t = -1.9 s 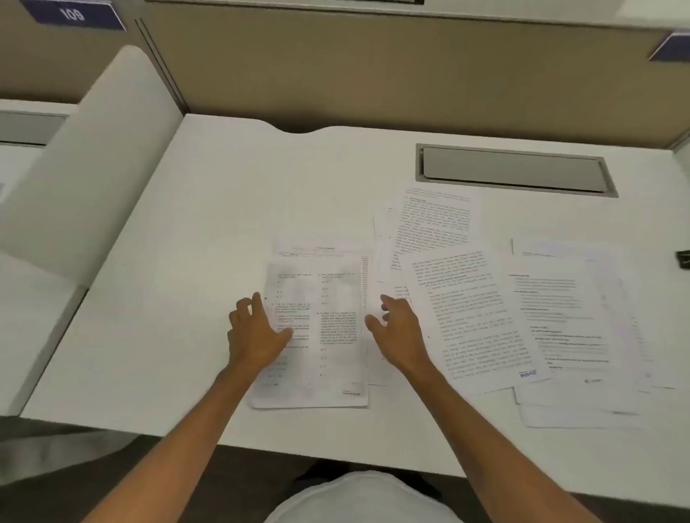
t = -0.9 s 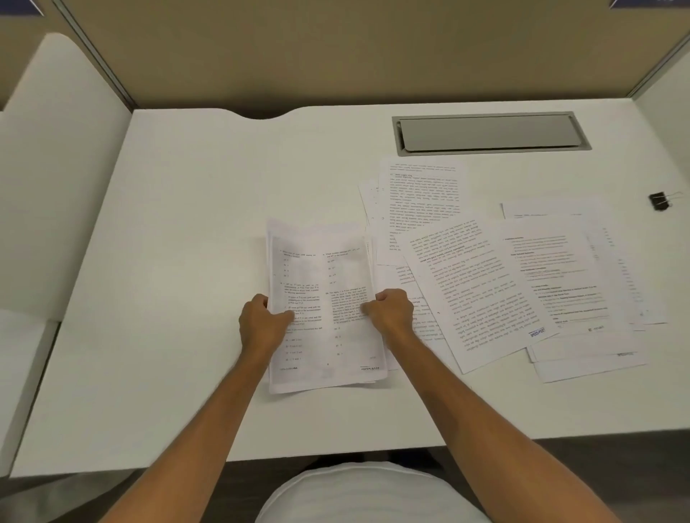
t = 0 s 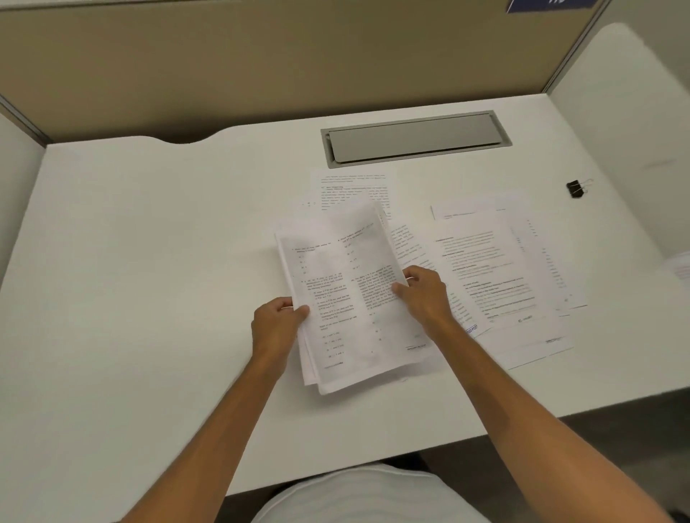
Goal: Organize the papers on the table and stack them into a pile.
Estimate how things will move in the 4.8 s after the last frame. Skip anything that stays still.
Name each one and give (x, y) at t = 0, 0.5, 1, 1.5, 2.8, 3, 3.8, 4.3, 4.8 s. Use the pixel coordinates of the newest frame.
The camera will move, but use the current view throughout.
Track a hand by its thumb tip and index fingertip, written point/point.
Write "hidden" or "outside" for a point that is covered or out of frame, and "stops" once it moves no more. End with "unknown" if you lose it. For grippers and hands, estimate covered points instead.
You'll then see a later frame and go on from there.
stack of printed papers: (351, 295) (408, 292) (403, 291) (376, 242) (355, 232) (354, 218) (359, 120) (327, 180) (323, 239)
sheet with paragraphs of text: (273, 336) (273, 336) (273, 336) (273, 336) (273, 336) (273, 336) (393, 204) (405, 284) (394, 321)
left hand: (304, 308)/(303, 302) (375, 304)/(372, 302) (367, 299)/(358, 293) (333, 245)/(326, 239) (318, 244)/(304, 231) (315, 234)/(307, 215) (313, 167)/(312, 146) (287, 212)/(286, 194) (293, 268)/(290, 255)
right hand: (393, 285)/(395, 283) (444, 277)/(446, 275) (444, 277)/(442, 272) (418, 244)/(419, 237) (384, 235)/(396, 228) (384, 223)/(401, 210) (402, 179)/(396, 166) (402, 221)/(399, 209) (413, 297)/(407, 288)

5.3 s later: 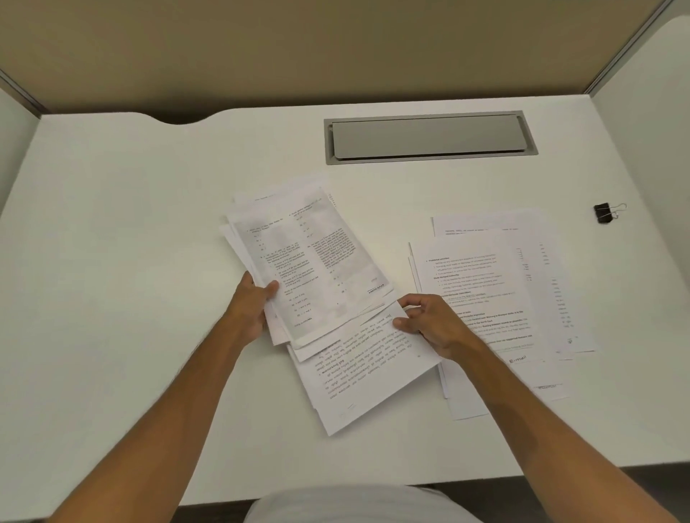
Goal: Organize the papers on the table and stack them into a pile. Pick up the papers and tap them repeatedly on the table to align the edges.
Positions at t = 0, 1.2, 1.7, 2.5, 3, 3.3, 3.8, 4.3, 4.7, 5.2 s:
stack of printed papers: (308, 262) (296, 269) (303, 284) (312, 326) (321, 320) (334, 283) (351, 258) (340, 268) (341, 273) (343, 266)
sheet with paragraphs of text: (363, 363) (339, 389) (339, 389) hidden hidden hidden hidden hidden hidden hidden
left hand: (278, 285)/(274, 268) (257, 285)/(243, 284) (272, 323)/(257, 320) (284, 349)/(278, 344) (278, 339)/(272, 318) (294, 318)/(290, 297) (297, 302)/(290, 275) (307, 299)/(277, 265) (302, 298)/(272, 260) (288, 299)/(271, 276)
right hand: (393, 326)/(390, 316) (366, 290)/(374, 278) (362, 283)/(378, 277) (366, 316)/(383, 310) (372, 315)/(383, 307) (392, 301)/(393, 287) (403, 277)/(396, 261) (384, 289)/(396, 253) (386, 288)/(405, 245) (397, 279)/(398, 252)

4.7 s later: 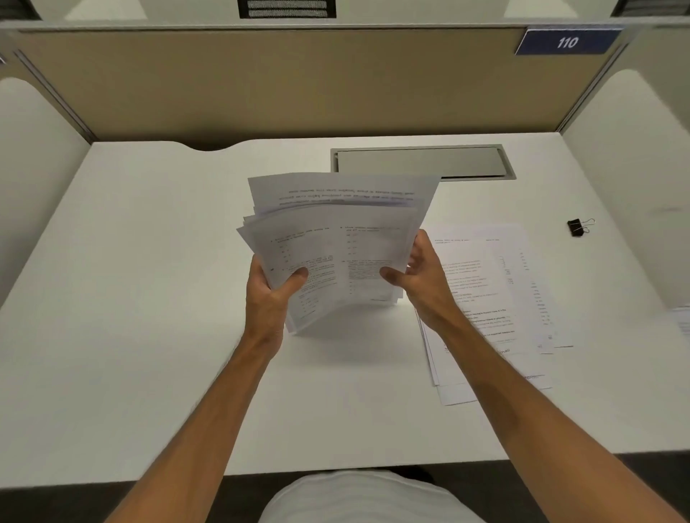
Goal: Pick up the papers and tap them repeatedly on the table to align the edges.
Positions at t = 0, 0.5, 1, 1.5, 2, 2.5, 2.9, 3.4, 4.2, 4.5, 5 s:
stack of printed papers: (341, 257) (342, 253) (343, 246) (431, 289) (481, 313) (477, 314) (492, 300) (499, 287) (501, 297) (496, 296) (486, 251)
left hand: (307, 273)/(284, 243) (296, 280)/(282, 258) (286, 276)/(294, 271) (381, 289)/(378, 285) (440, 311)/(437, 309) (429, 316)/(422, 306) (443, 303)/(443, 288) (456, 285)/(451, 274) (460, 290)/(452, 289) (457, 286)/(439, 284) (438, 257)/(442, 241)
right hand: (378, 271)/(395, 237) (388, 266)/(389, 245) (402, 254)/(389, 241) (476, 276)/(478, 273) (521, 304)/(525, 297) (513, 304)/(519, 302) (536, 295)/(535, 295) (546, 285)/(546, 276) (529, 288)/(540, 287) (537, 289)/(531, 284) (525, 261)/(521, 242)

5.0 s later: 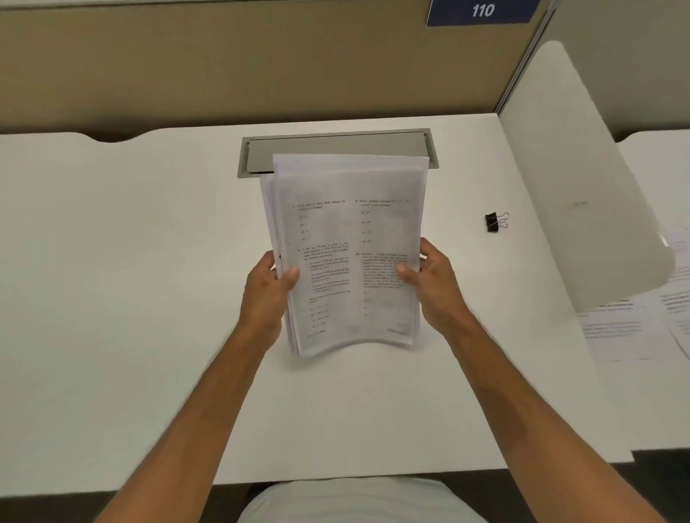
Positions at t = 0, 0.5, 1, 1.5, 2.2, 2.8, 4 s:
stack of printed papers: (351, 257) (290, 258) (288, 258) (280, 256) (285, 252) (283, 243) (274, 266)
left hand: (296, 265)/(299, 248) (243, 276)/(223, 247) (232, 262)/(220, 246) (189, 204)/(211, 218) (211, 212)/(209, 213) (207, 238)/(217, 239) (198, 286)/(195, 264)
right hand: (395, 267)/(394, 245) (334, 267)/(340, 237) (327, 256)/(346, 226) (341, 195)/(344, 207) (322, 211)/(345, 205) (357, 231)/(360, 219) (342, 252)/(334, 234)

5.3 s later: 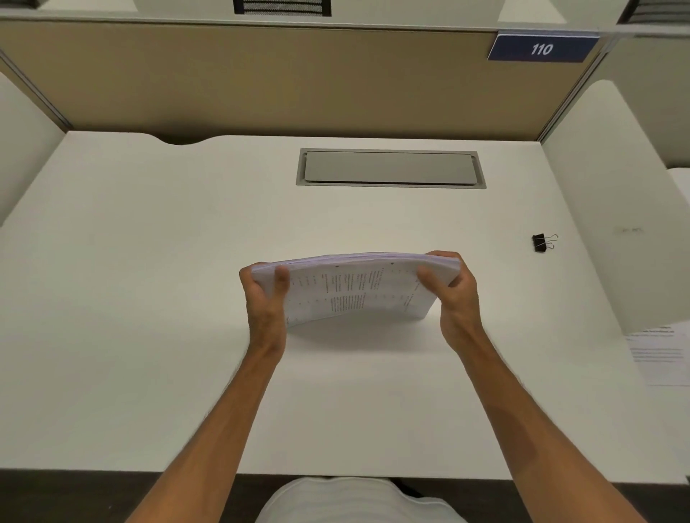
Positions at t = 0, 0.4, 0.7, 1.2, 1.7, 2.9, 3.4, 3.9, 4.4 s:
left hand: (282, 264)/(274, 267) (293, 285)/(286, 270) (296, 282)/(281, 269) (280, 286)/(274, 270) (280, 271)/(272, 271) (282, 286)/(272, 269) (266, 291)/(275, 275) (261, 292)/(268, 278) (258, 300)/(267, 281)
right hand: (419, 267)/(426, 261) (416, 284)/(416, 266) (411, 287)/(417, 266) (413, 286)/(415, 269) (425, 268)/(433, 263) (429, 284)/(425, 263) (432, 279)/(424, 260) (428, 289)/(421, 269) (429, 293)/(419, 276)

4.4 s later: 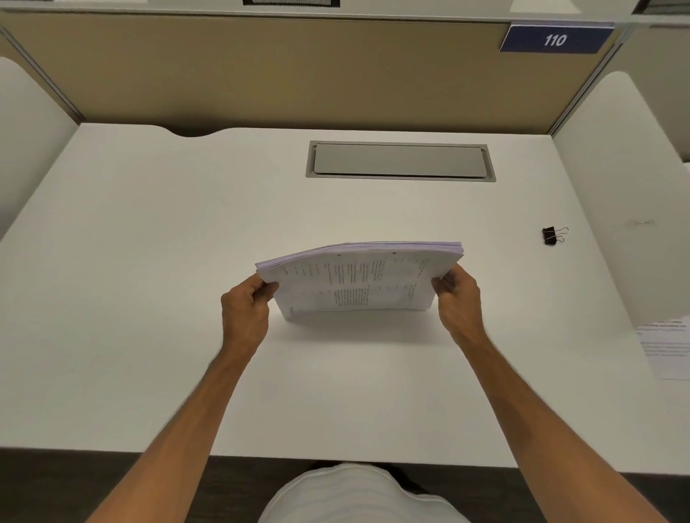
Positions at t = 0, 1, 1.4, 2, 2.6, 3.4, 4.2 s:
stack of printed papers: (358, 279) (370, 283) (374, 288) (364, 265) (364, 258) (361, 300) (388, 325)
left hand: (270, 288)/(279, 269) (307, 340)/(310, 326) (318, 281)/(290, 252) (306, 268)/(311, 250) (303, 268)/(312, 241) (300, 279)/(313, 269) (333, 249)/(332, 246)
right hand: (439, 283)/(430, 266) (400, 295)/(401, 276) (404, 288)/(399, 275) (400, 273)/(398, 256) (413, 263)/(409, 242) (408, 289)/(403, 271) (436, 320)/(430, 305)

